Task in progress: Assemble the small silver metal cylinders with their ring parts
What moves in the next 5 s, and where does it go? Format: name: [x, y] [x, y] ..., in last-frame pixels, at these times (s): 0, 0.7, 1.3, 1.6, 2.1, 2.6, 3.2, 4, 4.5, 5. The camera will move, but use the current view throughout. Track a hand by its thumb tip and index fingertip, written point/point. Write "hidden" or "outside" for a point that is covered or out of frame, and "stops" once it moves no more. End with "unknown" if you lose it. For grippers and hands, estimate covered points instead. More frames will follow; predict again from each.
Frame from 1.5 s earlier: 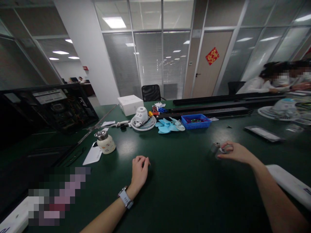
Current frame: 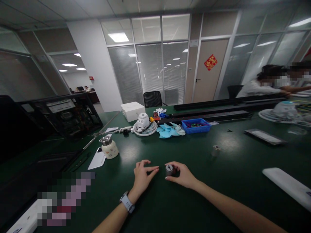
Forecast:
small silver metal cylinder: [169, 170] [218, 157] [222, 159] stops
small silver metal cylinder: [215, 151] [215, 151] [215, 151] [215, 151] [215, 151] [215, 151] [215, 151] [180, 154] [169, 165] [172, 167]
tiny metal ring part: [159, 168] [157, 171] [157, 171] [156, 172] [227, 154] [224, 155] hidden hidden hidden hidden
left hand: [156, 170]/[157, 168] [151, 164]/[152, 164] [143, 164]/[148, 169] [143, 165]/[148, 170] [144, 165]/[148, 170] [144, 165]/[149, 170] [145, 165]/[149, 170] [145, 165]/[149, 170] [163, 164]/[164, 160] [170, 163]/[171, 161]
right hand: [167, 179]/[165, 166] [217, 161]/[213, 155] [171, 167]/[168, 159] [156, 173]/[156, 170] [229, 154]/[227, 152] [227, 156]/[225, 154] [222, 152]/[226, 146] [178, 162]/[174, 153] [167, 173]/[166, 153] [168, 172]/[168, 164]

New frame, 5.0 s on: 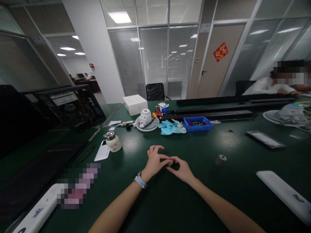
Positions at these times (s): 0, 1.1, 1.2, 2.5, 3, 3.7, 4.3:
small silver metal cylinder: [221, 161] [221, 161] [221, 161] [221, 161] [221, 161] [220, 159] [172, 163]
small silver metal cylinder: [172, 164] [213, 142] [215, 149] [212, 150] stops
tiny metal ring part: hidden [157, 159] [157, 159] [210, 144] [213, 147] hidden hidden
left hand: [170, 161]/[171, 159] [156, 159]/[157, 158] [155, 158]/[156, 157] [148, 154]/[148, 154] stops
right hand: [168, 168]/[168, 161] [209, 144]/[213, 141] [212, 149]/[214, 147] [213, 144]/[212, 143] [216, 147]/[215, 147] [221, 163]/[220, 153] [171, 167]/[169, 156]

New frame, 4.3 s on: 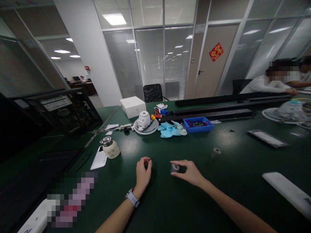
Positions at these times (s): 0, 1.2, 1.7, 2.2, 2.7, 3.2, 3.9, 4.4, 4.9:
small silver metal cylinder: [175, 170] [167, 170] [195, 160] [224, 165] stops
small silver metal cylinder: [216, 153] [216, 153] [216, 153] [216, 153] [216, 153] [216, 153] [216, 153] [214, 151] [170, 168]
tiny metal ring part: hidden [159, 167] [158, 169] [158, 169] [158, 169] [216, 155] hidden hidden hidden
left hand: [151, 160]/[150, 160] [157, 168]/[157, 165] [145, 161]/[148, 160] [146, 161]/[149, 161] [144, 161]/[148, 161] [145, 161]/[149, 161] stops
right hand: [174, 174]/[171, 162] [166, 179]/[166, 164] [194, 165]/[191, 157] [226, 170]/[222, 160] [158, 176]/[157, 166] [219, 159]/[216, 154] [225, 162]/[226, 157] [209, 151]/[212, 149] [167, 175]/[165, 166]

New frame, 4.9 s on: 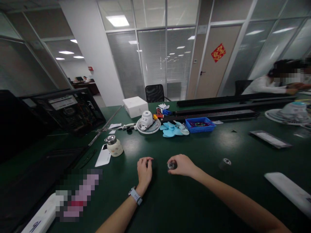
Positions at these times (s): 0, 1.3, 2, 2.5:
small silver metal cylinder: [172, 166] [172, 167] [219, 152] [217, 152]
left hand: [149, 160]/[153, 159] [156, 164]/[156, 157] [150, 161]/[152, 159] [150, 161]/[151, 159]
right hand: [169, 173]/[167, 164] [171, 176]/[170, 161] [216, 153]/[218, 149] [166, 169]/[164, 159]

